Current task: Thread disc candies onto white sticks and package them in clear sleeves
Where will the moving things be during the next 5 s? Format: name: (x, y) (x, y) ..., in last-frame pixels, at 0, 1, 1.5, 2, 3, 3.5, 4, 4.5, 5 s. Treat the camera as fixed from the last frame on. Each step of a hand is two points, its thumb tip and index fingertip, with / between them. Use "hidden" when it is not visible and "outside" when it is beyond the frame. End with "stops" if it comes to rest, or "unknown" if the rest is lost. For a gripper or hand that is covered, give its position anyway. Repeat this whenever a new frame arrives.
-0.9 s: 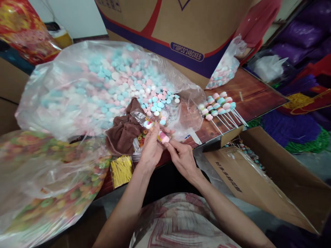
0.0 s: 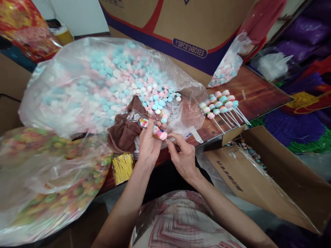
candy skewer in clear sleeve: (157, 132) (157, 130) (150, 124) (150, 124) (115, 133) (129, 128) (146, 123) (154, 124) (159, 129)
gold twist tie: hidden hidden hidden hidden hidden hidden (148, 139) (144, 138) (152, 145)
left hand: (152, 116)/(155, 122) (161, 122)/(163, 127) (166, 130)/(170, 130) unknown
right hand: (169, 141)/(165, 137) (169, 148)/(172, 158) (167, 141)/(169, 150) (164, 141)/(166, 150) (147, 144)/(146, 150) (160, 131)/(157, 133) (155, 142)/(153, 145) (153, 140)/(156, 142) (154, 144)/(153, 144)

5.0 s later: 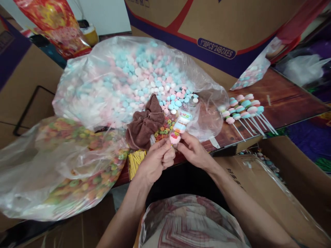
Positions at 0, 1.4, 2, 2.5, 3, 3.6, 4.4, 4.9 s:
candy skewer in clear sleeve: (179, 128) (160, 124) (160, 123) (177, 161) (196, 131) hidden hidden hidden
gold twist tie: (171, 144) (164, 142) (162, 138) (177, 137) (208, 150) hidden hidden hidden
large clear bag of pastel disc candies: (134, 85) (134, 85) (134, 85) (134, 85) (134, 85) (146, 84) (128, 84) (126, 84)
left hand: (176, 139)/(171, 145) (161, 137)/(162, 141) (164, 139)/(162, 138) (156, 130)/(174, 140) (207, 146)/(206, 146) (174, 144)/(177, 139) (160, 118)/(158, 110) (186, 121)/(189, 122)
right hand: (173, 143)/(171, 143) (167, 144)/(168, 143) (168, 140)/(161, 141) (182, 136)/(181, 144) (204, 155)/(198, 160) unknown

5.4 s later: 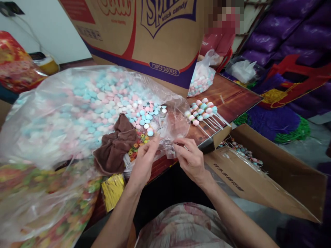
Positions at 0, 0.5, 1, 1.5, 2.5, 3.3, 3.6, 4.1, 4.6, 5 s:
candy skewer on white stick: (192, 118) (192, 118) (192, 118) (192, 118) (192, 118) (192, 118) (192, 118) (192, 117) (179, 140) (173, 149)
clear printed sleeve: (168, 146) (161, 145) (144, 143) (149, 145) (155, 145) (158, 145) (164, 141) (154, 141) (147, 142) (143, 145)
left hand: (158, 137)/(166, 139) (161, 148)/(160, 142) (151, 143)/(151, 144) (151, 142)/(150, 144) (153, 139)/(155, 144) (150, 139)/(147, 142) (155, 136)/(153, 137) (141, 136)/(146, 138) (134, 137)/(140, 140) (128, 137)/(135, 141)
right hand: (178, 146)/(170, 148) (172, 148)/(163, 149) (161, 148)/(162, 149) (166, 141)/(174, 153) (171, 137)/(178, 149) (174, 138)/(181, 150) (181, 133)/(187, 145) (202, 125)/(200, 126) (199, 148)/(195, 148) (196, 153)/(190, 154)

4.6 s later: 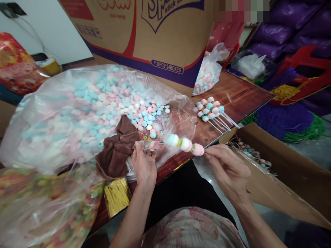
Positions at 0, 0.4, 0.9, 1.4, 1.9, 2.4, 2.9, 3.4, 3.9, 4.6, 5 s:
candy skewer on white stick: (185, 145) (178, 154) (174, 158) (173, 159) (167, 155) (163, 159) (153, 151) (153, 154) (150, 150) (145, 142) (146, 147)
clear printed sleeve: (151, 145) (146, 149) (142, 150) (141, 151) (147, 151) (151, 155) (149, 147) (151, 150) (148, 149) (145, 142) (145, 146)
left hand: (137, 140)/(143, 143) (131, 141)/(138, 144) (127, 144)/(135, 148) (122, 144)/(131, 149) (130, 145)/(138, 151) (136, 145)/(144, 147) (153, 144)/(160, 148) (150, 141)/(158, 146) (151, 142)/(155, 144) (156, 150)/(161, 151) (159, 156)/(166, 154)
right hand: (207, 154)/(202, 154) (204, 159)/(198, 160) (196, 162)/(192, 165) (193, 162)/(192, 169) (187, 165)/(183, 166) (182, 165)/(180, 172) (168, 164)/(164, 168) (169, 177)/(170, 184) (166, 170)/(166, 177) (161, 170)/(165, 179) (161, 168)/(165, 177)

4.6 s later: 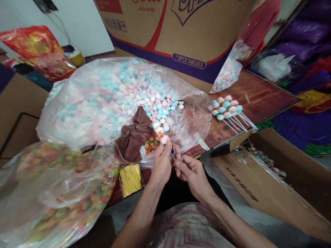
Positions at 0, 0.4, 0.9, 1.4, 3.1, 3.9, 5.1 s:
candy skewer on white stick: (161, 132) (161, 137) (124, 147) (123, 139) (116, 119) (114, 120) (130, 125)
clear printed sleeve: (161, 132) (161, 135) (123, 146) (123, 139) (115, 119) (113, 119) (130, 124)
brown cloth: (134, 136) (134, 136) (134, 136) (134, 136) (132, 122) (132, 122) (127, 129)
left hand: (172, 139)/(174, 142) (174, 145)/(179, 145) (137, 153)/(143, 148) (130, 150)/(131, 154) (117, 127)/(122, 135) (115, 128)/(120, 135) (131, 135)/(132, 137)
right hand: (174, 159)/(177, 168) (175, 157)/(177, 166) (157, 165)/(162, 178) (167, 161)/(167, 164) (143, 149)/(140, 144) (150, 135)/(150, 137) (140, 140)/(146, 142)

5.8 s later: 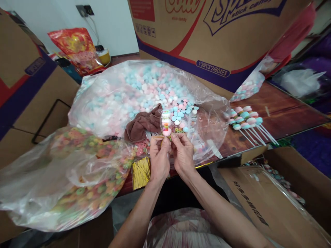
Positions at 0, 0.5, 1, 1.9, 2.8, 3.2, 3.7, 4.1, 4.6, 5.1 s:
candy skewer on white stick: (167, 124) (169, 127) (177, 134) (171, 132) (184, 138) (207, 148) hidden hidden hidden hidden
clear printed sleeve: (167, 123) (169, 126) (177, 134) (171, 131) (184, 138) (207, 148) hidden hidden hidden hidden
gold twist tie: (170, 136) (161, 138) (173, 151) (173, 146) (181, 145) (200, 167) hidden hidden hidden hidden
left hand: (169, 138)/(165, 141) (170, 138)/(166, 144) (172, 148)/(165, 153) (172, 144)/(170, 145) (178, 142)/(184, 153) (212, 162)/(209, 166) (163, 138)/(163, 137) (153, 142)/(155, 141) (155, 150)/(159, 150) (200, 152)/(204, 140)
right hand: (172, 134)/(174, 139) (171, 140)/(172, 144) (175, 146)/(176, 148) (179, 147)/(171, 145) (191, 143)/(188, 150) (208, 171)/(206, 179) (278, 156)/(271, 158) (167, 172)/(167, 173) (181, 160)/(177, 154) (210, 143)/(219, 132)

